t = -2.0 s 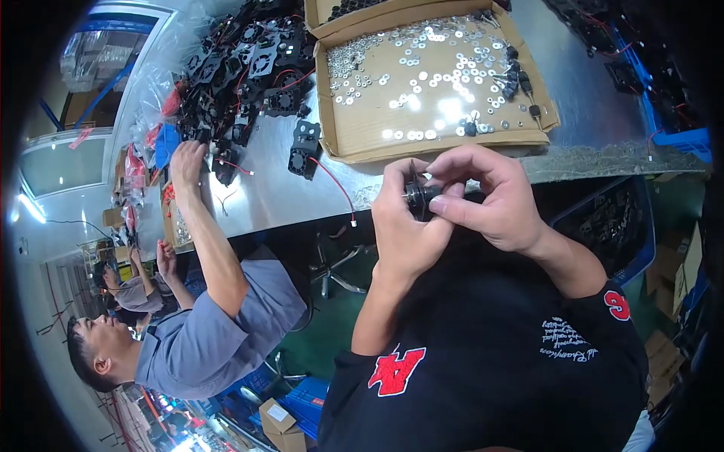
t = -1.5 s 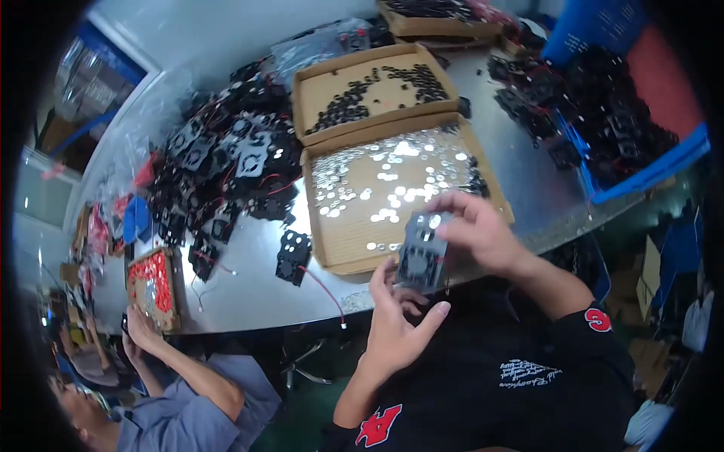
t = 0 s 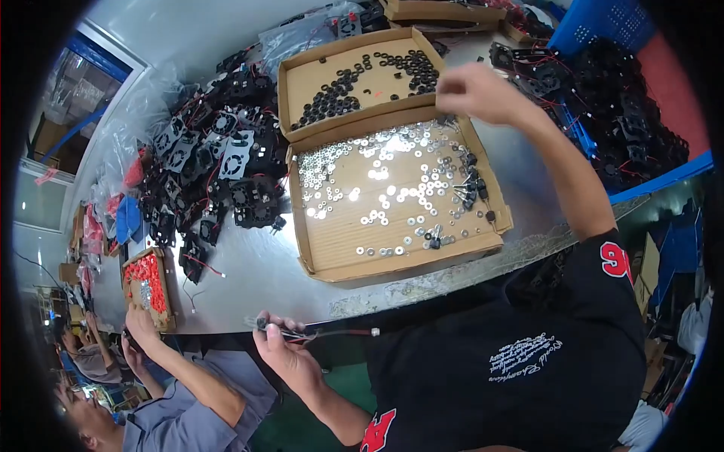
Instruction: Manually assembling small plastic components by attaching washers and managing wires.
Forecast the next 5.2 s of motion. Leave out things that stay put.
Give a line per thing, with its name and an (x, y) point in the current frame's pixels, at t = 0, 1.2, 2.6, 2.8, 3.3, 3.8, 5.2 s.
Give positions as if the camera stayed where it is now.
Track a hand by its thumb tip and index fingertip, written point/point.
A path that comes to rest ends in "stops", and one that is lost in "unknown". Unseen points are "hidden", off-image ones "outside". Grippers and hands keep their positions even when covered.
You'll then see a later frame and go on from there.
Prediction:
black fan bracket with red wire: (278, 329) (349, 313) (348, 310) (351, 312) (361, 314) (351, 292) (386, 304)
bolt with black rubber head: hidden hidden (380, 149) (380, 149) (373, 147) (372, 264) (407, 273)
left hand: (270, 325)/(269, 311) (369, 312)/(369, 301) (369, 309)/(371, 299) (373, 311)/(373, 301) (387, 312)/(380, 298) (379, 274)/(363, 259) (415, 290)/(402, 280)
right hand: (444, 99)/(448, 94) (363, 75)/(363, 72) (360, 81)/(365, 71) (380, 118)/(376, 108) (386, 141)/(380, 139) (390, 271)/(373, 254) (410, 268)/(393, 264)

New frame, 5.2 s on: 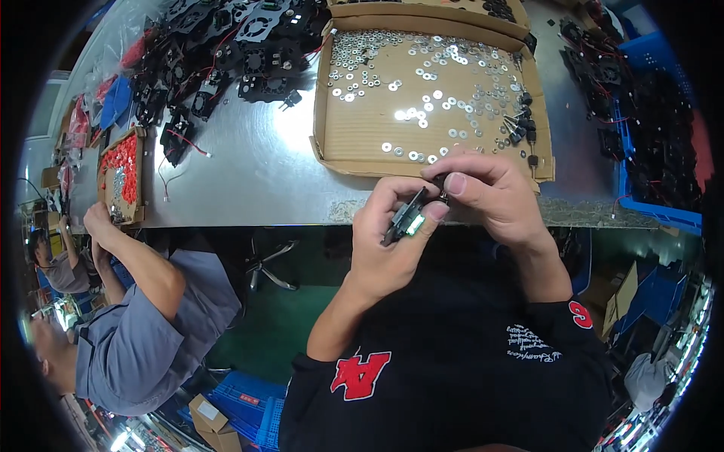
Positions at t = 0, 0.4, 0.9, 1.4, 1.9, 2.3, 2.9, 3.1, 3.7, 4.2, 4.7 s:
black fan bracket with red wire: (405, 217) (403, 215) (405, 220) (393, 207) (380, 217) (380, 213) (392, 214) (396, 214) (397, 202) (375, 210) (375, 215)
bolt with black rubber head: (441, 185) (442, 181) (452, 173) (439, 181) (460, 187) (399, 204) (398, 206) (405, 208) (405, 206) (375, 211) (372, 221)
left hand: (444, 208)/(429, 193) (442, 201)/(425, 185) (448, 204)/(433, 186) (445, 211)/(416, 178) (358, 218)/(399, 173) (384, 233)/(402, 187) (414, 224)/(402, 189) (426, 224)/(403, 187) (408, 210)/(386, 178) (397, 202)/(365, 169) (390, 205)/(367, 186)
right hand: (449, 179)/(425, 171) (458, 172)/(429, 165) (476, 160)/(442, 154) (448, 188)/(428, 170) (469, 185)/(448, 156) (420, 213)/(411, 182) (418, 216)/(413, 190) (429, 221)/(419, 188) (442, 212)/(426, 174) outside outside

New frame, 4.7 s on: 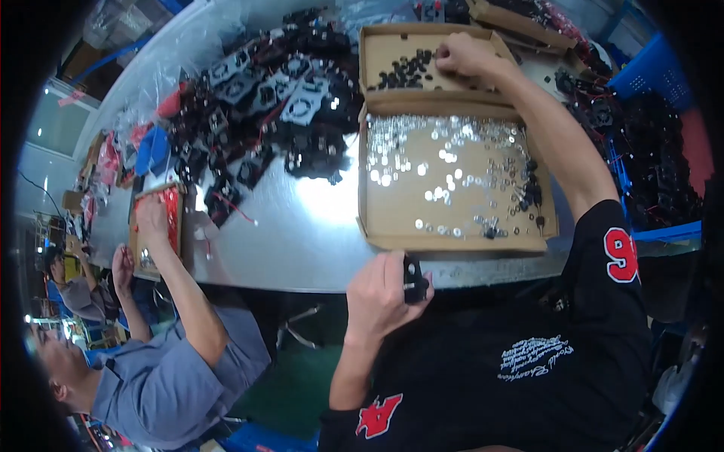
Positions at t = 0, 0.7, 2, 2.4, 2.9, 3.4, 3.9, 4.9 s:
black fan bracket with red wire: (412, 280) (415, 284) (433, 278) (416, 292) (390, 287) (411, 285) (419, 274) (425, 289)
bolt with black rubber head: (409, 286) (413, 287) (435, 280) (427, 293) (395, 296) (412, 291) (421, 278) hidden
left hand: (424, 272)/(405, 256) (430, 280)/(409, 261) (434, 280)/(417, 263) (436, 282)/(426, 253) (402, 268)/(390, 247) (413, 284)/(406, 257) (413, 283)/(400, 253) (405, 277)/(400, 271)
right hand: (440, 60)/(445, 55) (471, 75)/(472, 71) (453, 286)/(439, 251) (459, 291)/(451, 269) (449, 324)/(442, 305) (468, 166)/(467, 158) (456, 214)/(452, 209) (431, 286)/(428, 281)

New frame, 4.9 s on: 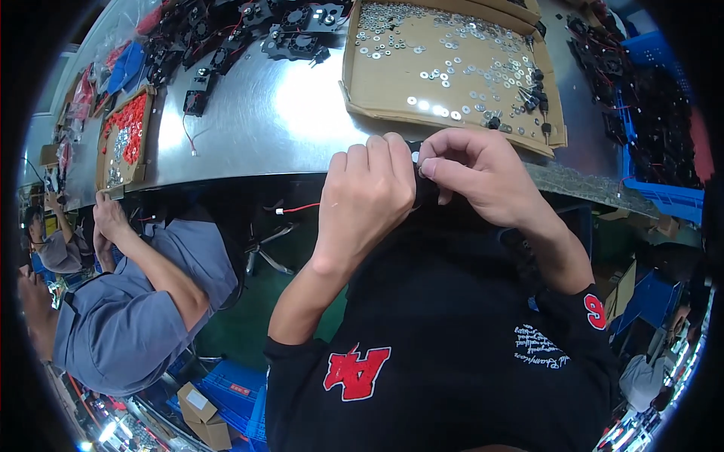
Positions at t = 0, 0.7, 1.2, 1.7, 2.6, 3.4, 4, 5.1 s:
black fan bracket with red wire: (416, 175) (428, 172) (436, 148) (416, 160) (415, 146) (428, 147) (426, 143) (430, 141)
bolt with black rubber head: hidden hidden (440, 153) (420, 163) (419, 149) hidden hidden (437, 149)
left hand: (393, 159)/(387, 151) (402, 166)/(396, 156) (406, 140)/(401, 137) (409, 162)/(391, 145) (405, 158)/(389, 137) (414, 156)/(402, 143) (408, 157)/(402, 136) (404, 157)/(401, 131)
right hand: (426, 166)/(421, 164) (440, 177)/(437, 173) (478, 131)/(465, 117) (424, 17)/(428, 14) (461, 129)/(448, 118) (448, 149)/(437, 136) (448, 151)/(434, 138) (440, 151)/(441, 136)

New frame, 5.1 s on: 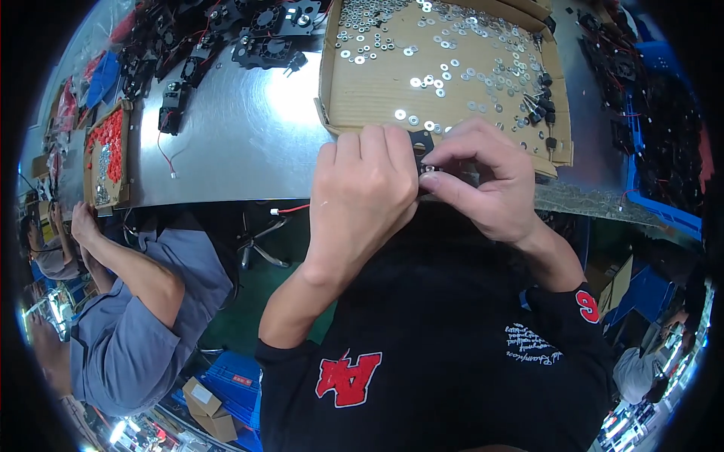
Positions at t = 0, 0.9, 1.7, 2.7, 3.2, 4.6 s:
black fan bracket with red wire: (421, 160) (415, 160) (420, 172) (407, 167) (401, 163) (387, 171)
bolt with black rubber head: (429, 169) hidden (422, 177) (408, 170) (402, 167) (395, 170)
left hand: (393, 176)/(388, 153) (393, 174)/(381, 156) (398, 179)/(388, 165) (388, 186)/(378, 163) (388, 183)/(374, 160) (427, 169)/(397, 149)
right hand: (430, 181)/(433, 163) (442, 175)/(427, 161) (429, 202)/(440, 162) (421, 194)/(440, 118) (426, 194)/(453, 105) (429, 187)/(445, 115)

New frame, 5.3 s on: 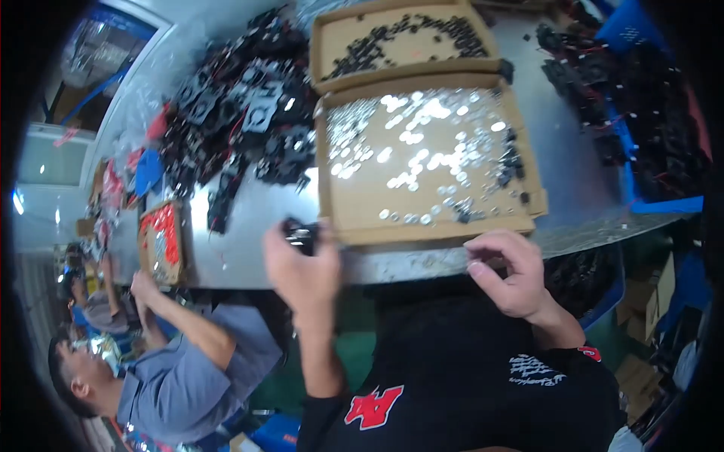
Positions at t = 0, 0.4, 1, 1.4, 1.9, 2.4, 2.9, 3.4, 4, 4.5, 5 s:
black fan bracket with red wire: (300, 237) (267, 220) (265, 230) stops
black fan bracket with red wire: hidden (556, 68) (553, 49) (407, 227) (350, 242) (342, 257) (315, 238) (323, 271) (335, 275) (364, 263) (364, 266)
left hand: (325, 223)/(292, 223) (286, 211)/(248, 213) (420, 258)/(414, 249) (420, 234)/(424, 214) (363, 256)/(341, 241) (330, 255)/(332, 224) (348, 220)/(308, 201) (353, 278)/(336, 232) (362, 267)/(362, 249) (397, 253)/(396, 230) (403, 268)/(407, 250)
right hand: (478, 264)/(474, 245) (552, 72)/(561, 63) (549, 65)/(556, 44) (438, 253)/(430, 241) (478, 62)/(474, 61) (499, 138)/(499, 137) (458, 127)/(446, 124) (456, 12)/(455, 12) (439, 41)/(436, 35) (420, 255)/(395, 235) (426, 273)/(400, 249)

